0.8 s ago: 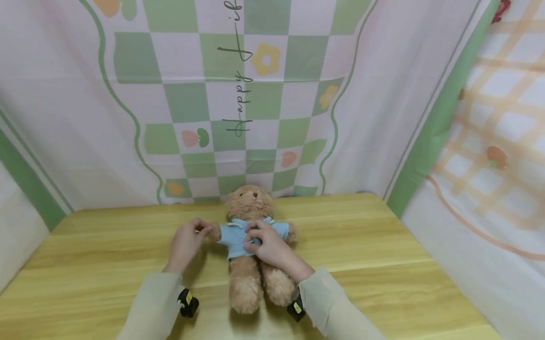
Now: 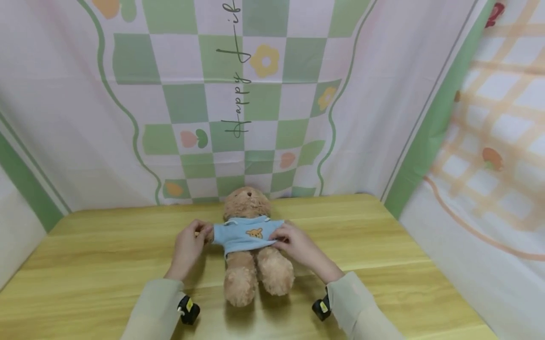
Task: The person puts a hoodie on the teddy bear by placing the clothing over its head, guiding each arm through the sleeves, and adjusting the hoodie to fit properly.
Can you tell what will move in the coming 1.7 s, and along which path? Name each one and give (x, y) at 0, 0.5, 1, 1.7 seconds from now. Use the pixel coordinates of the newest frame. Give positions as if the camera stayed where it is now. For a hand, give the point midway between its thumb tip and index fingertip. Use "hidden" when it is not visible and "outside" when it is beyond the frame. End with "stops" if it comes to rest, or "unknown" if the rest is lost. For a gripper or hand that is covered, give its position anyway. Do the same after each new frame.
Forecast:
right hand: (281, 240) (286, 226) (289, 226) unknown

